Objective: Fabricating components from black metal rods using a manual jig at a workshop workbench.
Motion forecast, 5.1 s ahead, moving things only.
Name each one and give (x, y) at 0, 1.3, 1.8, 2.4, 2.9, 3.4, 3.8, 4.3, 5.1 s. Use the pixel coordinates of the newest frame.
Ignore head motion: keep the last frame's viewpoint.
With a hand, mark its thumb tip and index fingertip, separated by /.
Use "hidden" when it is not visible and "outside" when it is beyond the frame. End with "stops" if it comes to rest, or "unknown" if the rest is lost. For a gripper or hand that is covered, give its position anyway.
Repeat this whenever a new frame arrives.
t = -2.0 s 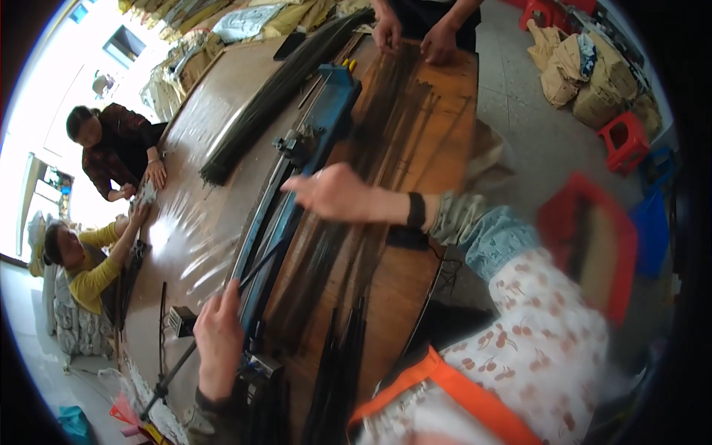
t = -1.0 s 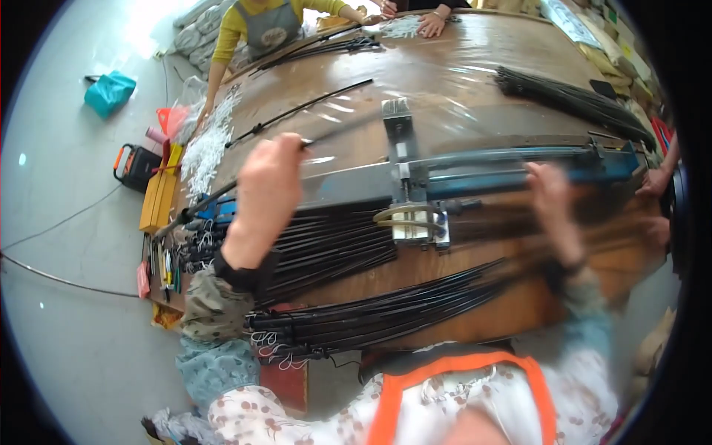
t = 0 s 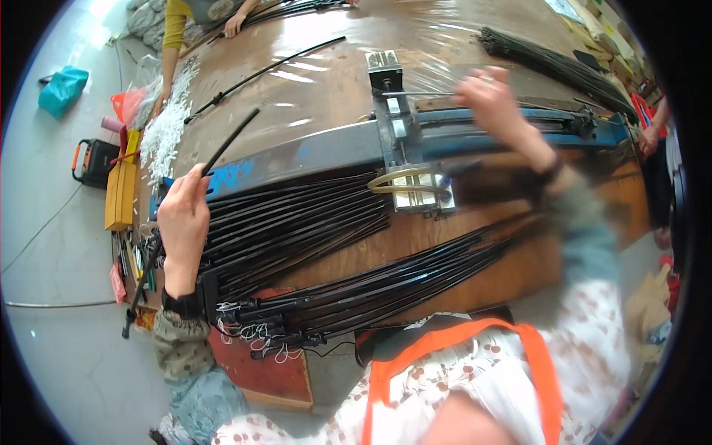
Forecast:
black rod with coil spring: (184, 195) (294, 144) (314, 139) (290, 119) hidden hidden hidden hidden hidden
black rod with coil spring: hidden hidden hidden hidden (308, 278) (424, 238) (459, 181) (493, 111) (314, 77)
left hand: (202, 178)/(199, 163) (351, 128)/(341, 132) (351, 129)/(344, 134) (327, 196)/(317, 190) (388, 251)/(390, 246) (398, 237)/(406, 221) (457, 108)/(447, 75) (472, 116)/(489, 109) (277, 84)/(274, 69)
right hand: (464, 95)/(461, 96) (525, 142)/(520, 125) (471, 181)/(468, 168) (471, 222)/(467, 218) (453, 225)/(448, 220) (453, 227)/(451, 209) (518, 137)/(523, 102) (540, 139)/(551, 118) (516, 123)/(513, 114)

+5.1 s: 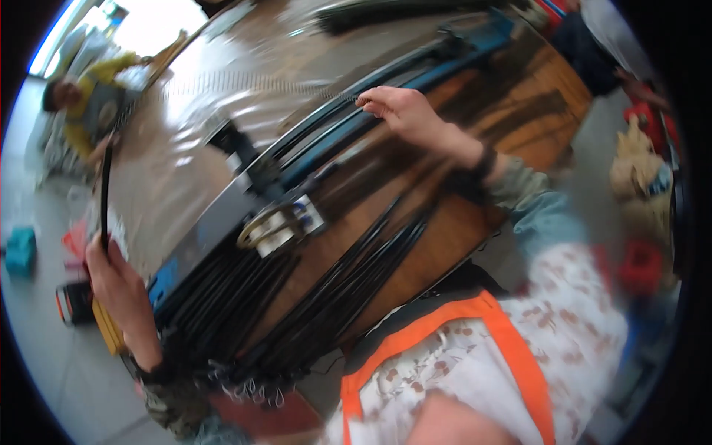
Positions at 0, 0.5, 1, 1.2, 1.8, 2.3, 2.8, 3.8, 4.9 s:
black rod with coil spring: (106, 247) (131, 324) (146, 298) (186, 224) (204, 217) (202, 220) (169, 214) (143, 163) hidden
black rod with coil spring: hidden hidden hidden hidden hidden hidden hidden (292, 306) (264, 130)
left hand: (109, 242)/(102, 231) (138, 319)/(127, 304) (166, 271)/(160, 259) (235, 181)/(227, 183) (235, 188)/(231, 195) (235, 186)/(231, 194) (196, 202)/(192, 202) (327, 281)/(322, 278) (289, 130)/(306, 100)
right hand: (360, 105)/(353, 96) (222, 176)/(222, 168) (391, 58)/(383, 58) (430, 39)/(430, 38) (410, 86)/(393, 73) (366, 170)/(355, 159) (386, 206)/(383, 200) (369, 237)/(357, 231) (443, 81)/(440, 59)

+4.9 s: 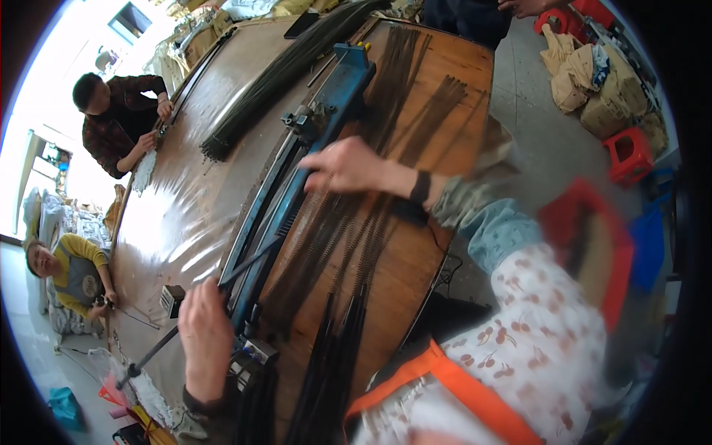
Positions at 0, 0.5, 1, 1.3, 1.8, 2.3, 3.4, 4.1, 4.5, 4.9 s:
black rod with coil spring: (200, 311) (181, 339) (178, 395) (150, 414) (177, 434) (192, 390) (199, 370) (178, 364) hidden hidden
black rod with coil spring: hidden hidden hidden hidden hidden hidden hidden hidden (313, 394) (268, 374)
left hand: (216, 299)/(215, 275) (195, 329)/(191, 311) (182, 379)/(174, 365) (148, 409)/(139, 402) (180, 433)/(170, 427) (200, 375)/(194, 369) (205, 341)/(205, 347) (182, 358)/(178, 355) (341, 365)/(326, 356) (281, 359)/(276, 336)
right hand: (309, 185)/(298, 166) (272, 256)/(250, 230) (240, 263)/(222, 248) (204, 300)/(204, 298) (190, 347)/(190, 340) (280, 150)/(273, 151) (289, 265)/(267, 262) (354, 299)/(338, 285) (356, 302)/(346, 304) (331, 259)/(331, 256)

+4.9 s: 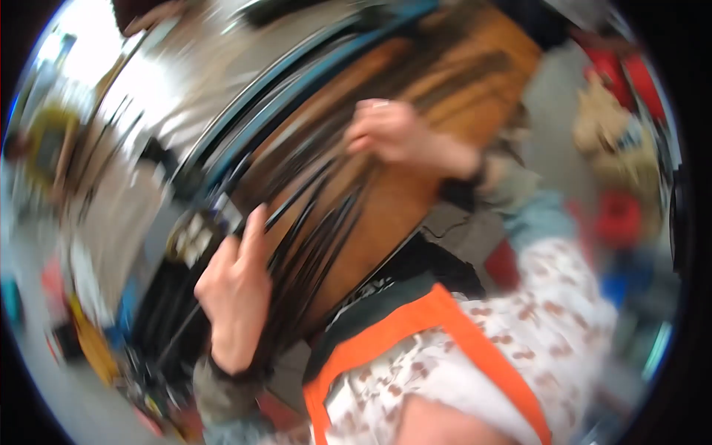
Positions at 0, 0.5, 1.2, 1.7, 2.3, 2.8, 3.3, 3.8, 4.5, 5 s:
black rod with coil spring: (234, 261) (185, 172) (137, 260) (60, 361) (90, 350) (132, 259) (111, 278) (119, 260) (125, 261) (113, 226)
left hand: (255, 246)/(261, 212) (178, 204)/(185, 173) (152, 245)/(152, 217) (78, 335)/(68, 325) (110, 314)/(102, 304) (163, 208)/(159, 216) (161, 209)/(161, 214) (158, 211)/(156, 220) (150, 213)/(148, 220) (278, 313)/(270, 297)
right hand: (357, 146)/(359, 142) (350, 89)/(341, 73) (293, 113)/(273, 93) (154, 192)/(154, 186) (288, 51)/(282, 54) (359, 14)/(361, 12) (327, 58)/(310, 48) (290, 162)/(277, 153) (263, 174)/(249, 162) (362, 226)/(351, 227)

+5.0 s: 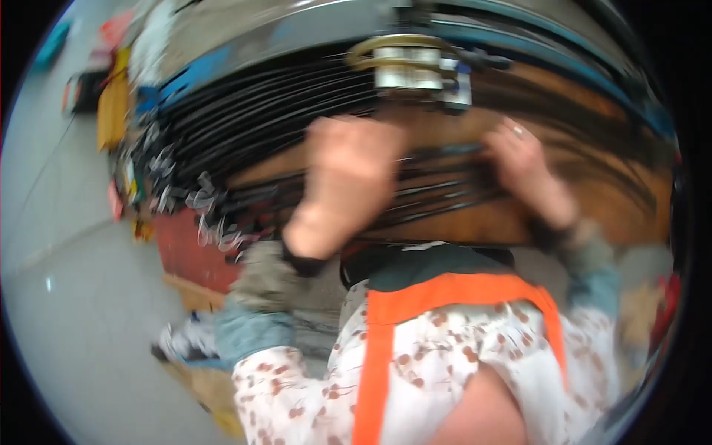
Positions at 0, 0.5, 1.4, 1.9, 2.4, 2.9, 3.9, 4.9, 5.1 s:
black rod with coil spring: hidden (343, 99) (263, 36) (285, 55) (146, 31) (178, 68) (291, 30) (249, 15) (244, 26)
left hand: (379, 152)/(388, 133) (405, 101)/(428, 84) (350, 15)/outside (356, 45)/(366, 40) outside (161, 56)/(159, 38) (358, 3)/(346, 7) outside (281, 19)/(276, 15)
right hand: (494, 150)/(491, 142) (545, 113)/(543, 109) (542, 78)/(540, 66) (491, 76)/(507, 42) outside outside (595, 53)/(591, 42) (488, 106)/(493, 99) (492, 117)/(491, 111)

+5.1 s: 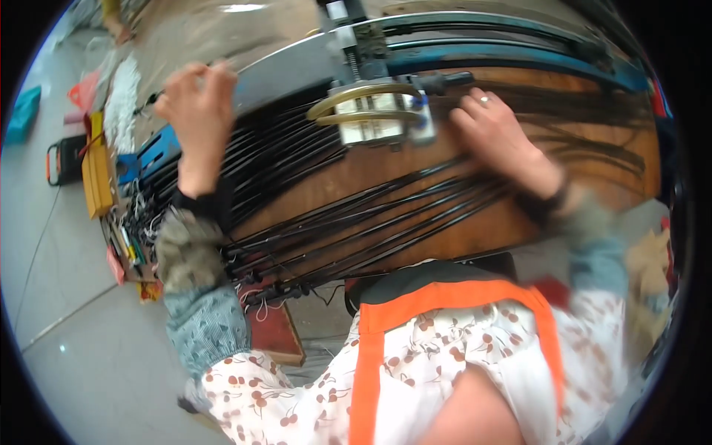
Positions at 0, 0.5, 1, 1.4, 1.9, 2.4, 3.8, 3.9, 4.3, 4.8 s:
black rod with coil spring: (200, 80) (215, 50) (215, 50) hidden hidden hidden hidden hidden hidden hidden
black rod with coil spring: hidden (254, 204) (337, 187) (380, 136) (441, 19) (368, 2) (103, 121) (106, 157) (126, 141) (139, 143)
left hand: (232, 77)/(225, 74) (303, 180)/(298, 177) (379, 177)/(377, 162) (388, 138)/(396, 118) (457, 33)/(483, 19) (334, 13)/outside (108, 120)/(103, 106) (110, 154)/(104, 142) (130, 140)/(124, 128) (158, 125)/(154, 110)
right hand: (468, 126)/(466, 122) (456, 125)/(444, 112) (433, 156)/(427, 143) (481, 131)/(495, 100) (551, 60)/(563, 39) (537, 77)/(536, 56) (320, 20)/(323, 18) (308, 28)/(312, 22) (305, 22)/(309, 19) (485, 7)/(485, 10)

